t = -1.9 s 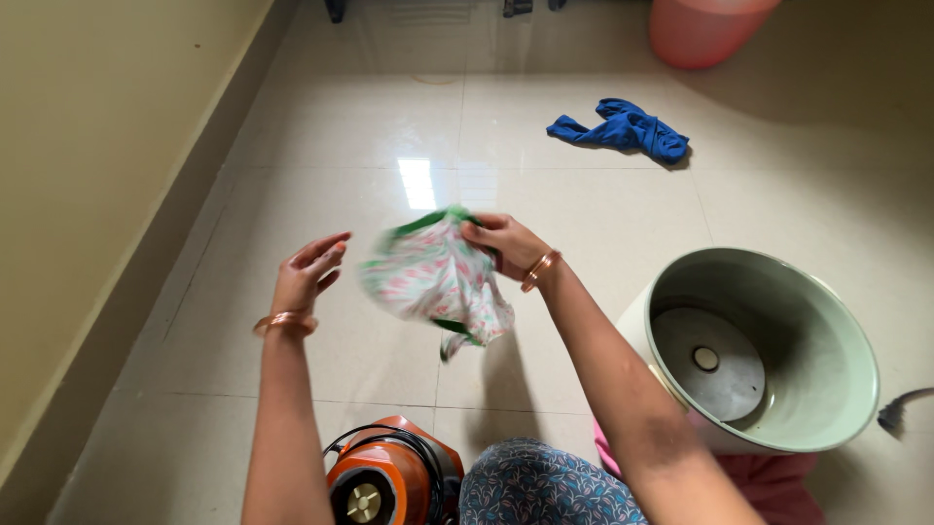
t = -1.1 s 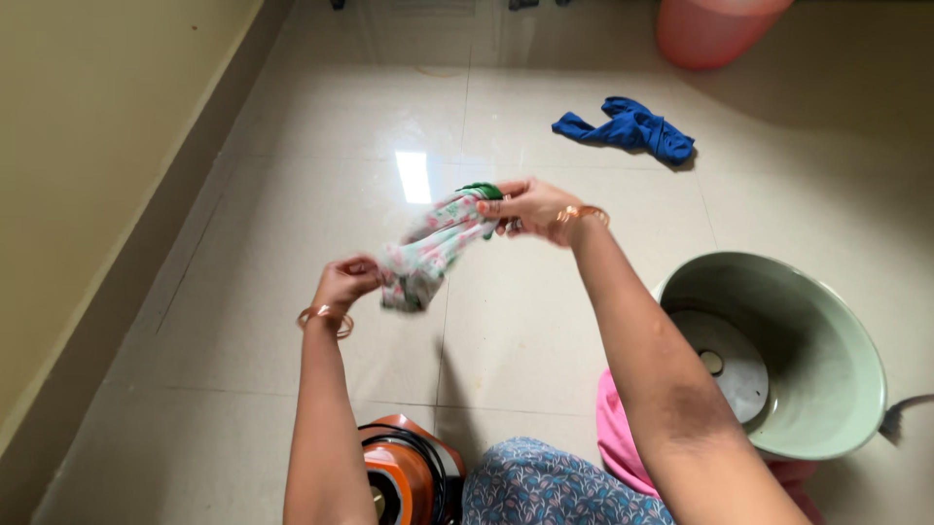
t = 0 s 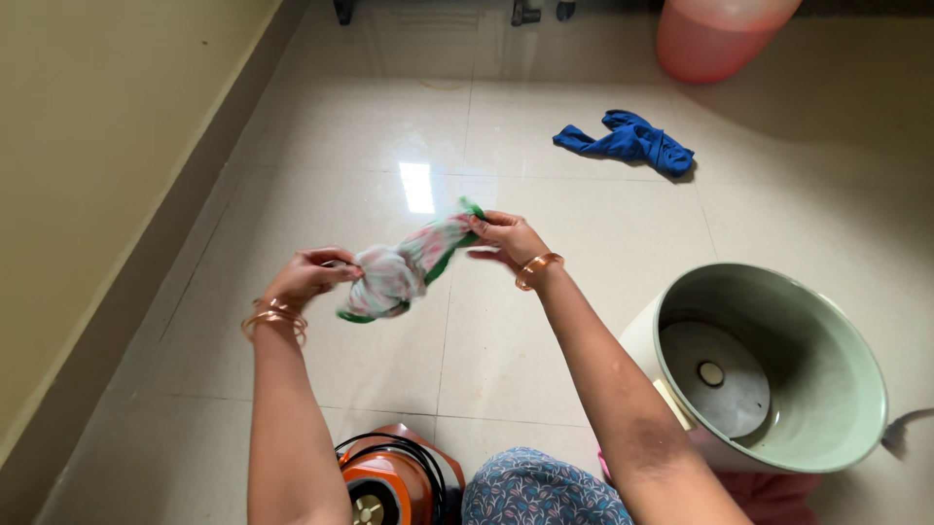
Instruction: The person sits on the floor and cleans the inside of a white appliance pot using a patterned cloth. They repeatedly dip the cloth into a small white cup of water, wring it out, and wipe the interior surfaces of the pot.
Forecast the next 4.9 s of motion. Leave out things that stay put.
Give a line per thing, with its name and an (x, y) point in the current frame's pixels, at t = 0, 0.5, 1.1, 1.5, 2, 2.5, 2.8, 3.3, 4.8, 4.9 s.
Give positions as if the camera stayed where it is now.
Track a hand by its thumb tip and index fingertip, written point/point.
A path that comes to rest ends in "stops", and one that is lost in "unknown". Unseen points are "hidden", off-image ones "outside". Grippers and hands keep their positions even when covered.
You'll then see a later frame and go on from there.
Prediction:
floral cloth with green trim: (403, 268) (390, 279) (468, 318) (624, 399) (886, 452) (666, 377) (731, 420) (662, 363) (646, 287) (652, 276)
white rice cooker pot: (756, 370) (756, 370) (756, 370) (756, 370) (756, 370) (743, 345) (739, 343) (734, 335) (733, 345) (733, 345)
left hand: (355, 278)/(356, 272) (343, 270)/(336, 267) (474, 275)/(480, 266) (645, 340)/(646, 342) (611, 340)/(603, 327) (628, 369)/(619, 337) (631, 366)/(615, 328) (625, 360)/(627, 350) (632, 367)/(627, 347) (634, 368)/(625, 341)
right hand: (468, 232)/(462, 237) (478, 237)/(466, 225) (547, 331)/(541, 300) (592, 464)/(624, 393) (891, 450)/(892, 415) (664, 405)/(654, 370) (732, 449)/(709, 430) (658, 365)/(656, 357) (656, 282)/(648, 271) (660, 271)/(656, 263)

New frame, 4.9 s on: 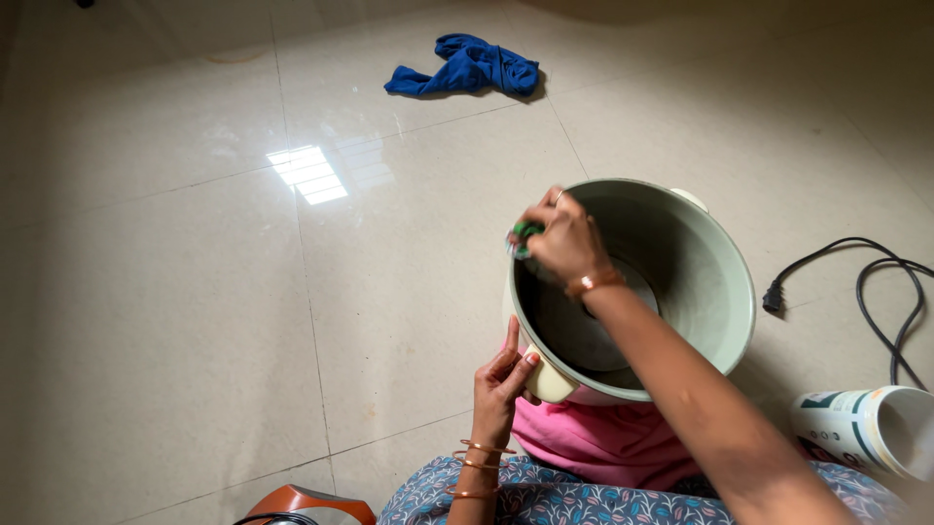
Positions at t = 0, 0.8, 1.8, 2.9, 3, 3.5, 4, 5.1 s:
floral cloth with green trim: (522, 241) (537, 347) (647, 220) (611, 394) (655, 396) (710, 366) (674, 403) (586, 195)
white rice cooker pot: (630, 292) (624, 295) (634, 307) stops
left hand: (534, 357)/(520, 323) (525, 359)/(511, 322) (521, 349)/(523, 338) (512, 348)/(510, 314) (511, 349)/(508, 315) (511, 349)/(512, 322) (553, 350)/(515, 309) (547, 348)/(532, 334)
right hand: (530, 232)/(522, 223) (545, 368)/(521, 357) (658, 192)/(658, 183) (641, 415)/(608, 417) (693, 424)/(658, 434) (725, 411)/(707, 423) (685, 433)/(657, 417) (583, 216)/(570, 208)

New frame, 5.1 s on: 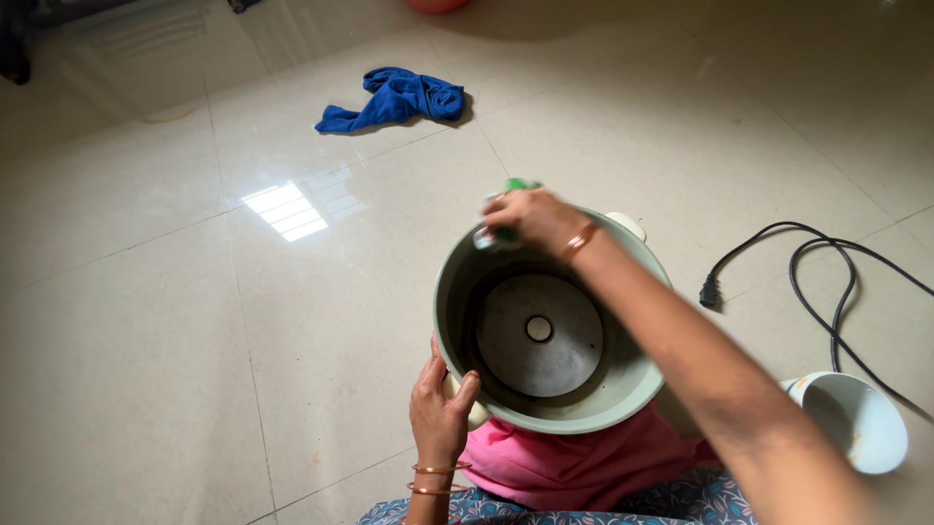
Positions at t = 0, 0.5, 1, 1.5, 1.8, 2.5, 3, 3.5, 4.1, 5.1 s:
floral cloth with green trim: (504, 214) (545, 213) (650, 316) (525, 406) (527, 423) (514, 444) (600, 421) (585, 475) (590, 469) (542, 410)
white rice cooker pot: (553, 319) (550, 317) (551, 322) (552, 318) (552, 324) (562, 349) (560, 362) stops
left hand: (475, 373)/(463, 359) (471, 368)/(440, 334) (469, 363)/(433, 325) (467, 348)/(427, 320) (462, 368)/(435, 320) (456, 406)/(428, 352) (454, 419)/(422, 362) (457, 422)/(421, 366) (458, 422)/(420, 366) (462, 403)/(425, 363)
right hand: (504, 235)/(489, 229) (554, 229)/(533, 224) (670, 331)/(649, 305) (542, 458)/(536, 391) (551, 446)/(534, 408) (525, 482)/(520, 436) (646, 413)/(627, 387) (573, 409)/(570, 378) (603, 478)/(603, 450) (545, 424)/(520, 400)

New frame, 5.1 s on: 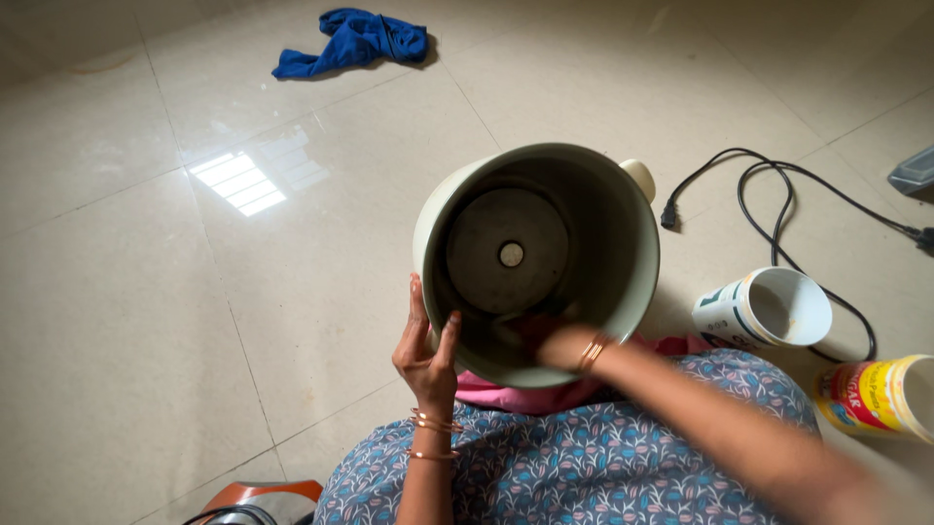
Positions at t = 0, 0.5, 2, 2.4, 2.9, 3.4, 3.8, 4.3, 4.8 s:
floral cloth with green trim: (522, 334) (519, 339) (457, 329) (510, 374) (460, 339) (461, 319) (457, 310) (496, 343) (460, 286)
left hand: (452, 315)/(416, 279) (452, 318)/(415, 279) (415, 321)/(412, 279) (420, 309)/(409, 281) (419, 314)/(412, 285) (446, 320)/(417, 286) (439, 327)/(419, 288) (452, 321)/(423, 287) (452, 320)/(424, 290)
right hand: (526, 345)/(502, 327) (513, 342)/(511, 327) (455, 336)/(450, 305) (530, 375)/(508, 353) (472, 335)/(460, 317) (459, 319)/(459, 297) (456, 305)/(461, 285) (507, 348)/(502, 326) (458, 289)/(446, 271)

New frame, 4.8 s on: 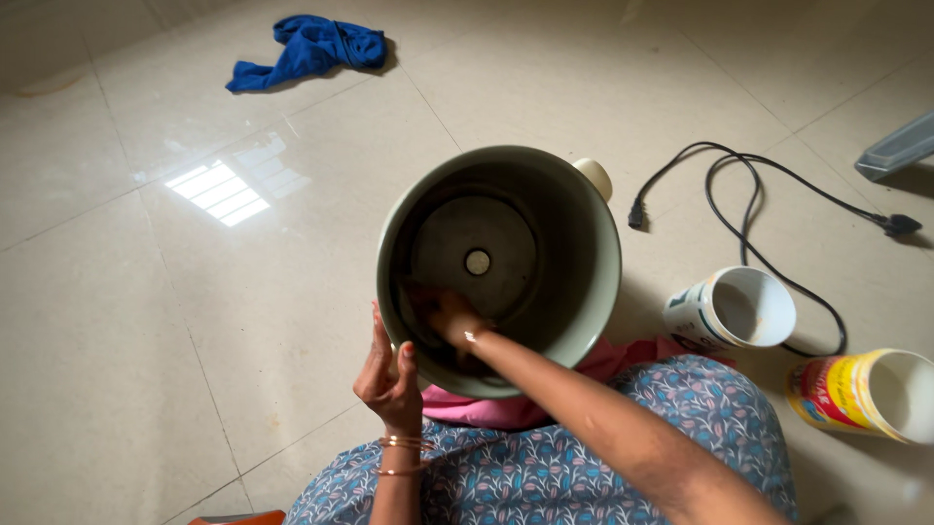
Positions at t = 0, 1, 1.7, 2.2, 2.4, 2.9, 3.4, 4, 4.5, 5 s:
floral cloth with green trim: (423, 300) (429, 319) (396, 303) (565, 314) (539, 351) (469, 332) (548, 326) (559, 334) (405, 320) (535, 261)
white rice cooker pot: (499, 271) (498, 276) (498, 271) (489, 270) (496, 269) (482, 256) (490, 271) (487, 279) (470, 275) (473, 280)
left hand: (406, 340)/(375, 311) (410, 338)/(377, 306) (390, 337)/(382, 308) (417, 331)/(375, 299) (410, 327)/(341, 304) (417, 304)/(357, 274) (405, 308)/(361, 265) (398, 323)/(344, 266) (401, 334)/(329, 288) (403, 345)/(334, 290)
right hand: (420, 304)/(409, 286) (438, 303)/(445, 298) (416, 291)/(402, 276) (578, 364)/(556, 335) (531, 371)/(493, 347) (463, 355)/(431, 323) (561, 343)/(521, 337) (561, 354)/(540, 346) (410, 337)/(387, 312) (523, 302)/(522, 283)

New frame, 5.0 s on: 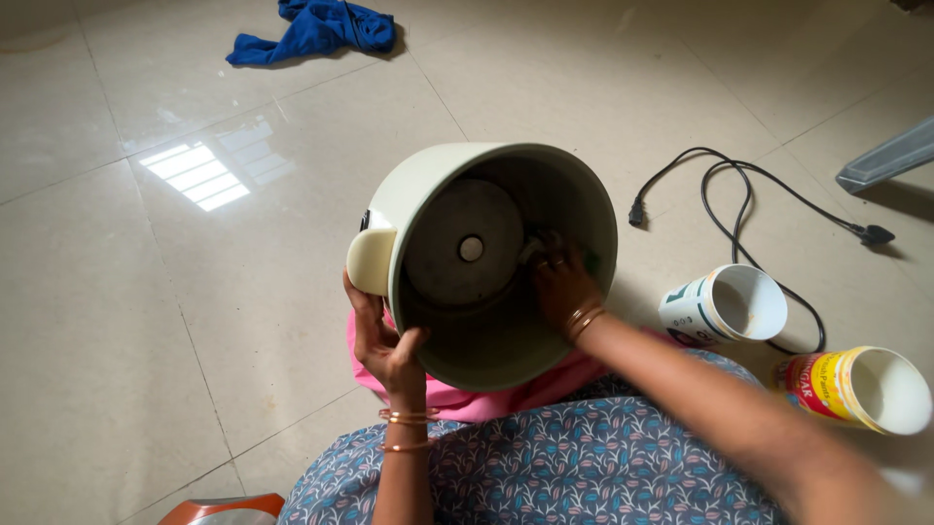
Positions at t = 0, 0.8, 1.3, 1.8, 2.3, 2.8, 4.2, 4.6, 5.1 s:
floral cloth with green trim: (544, 251) (541, 245) (423, 249) (537, 244) (472, 360) (508, 345) (430, 321) (559, 244) (543, 322)
left hand: (418, 331)/(347, 271) (425, 333)/(348, 275) (408, 323)/(341, 281) (392, 317)/(325, 284) (391, 311)/(329, 282) (400, 312)/(332, 279) (408, 318)/(338, 287) (418, 330)/(344, 283) (406, 315)/(346, 247)
right hand: (531, 292)/(530, 273) (538, 286)/(533, 263) (422, 299)/(408, 290) (536, 295)/(537, 277) (469, 380)/(474, 363) (505, 355)/(504, 342) (434, 330)/(422, 312) (557, 289)/(560, 281) (556, 360)/(532, 344)

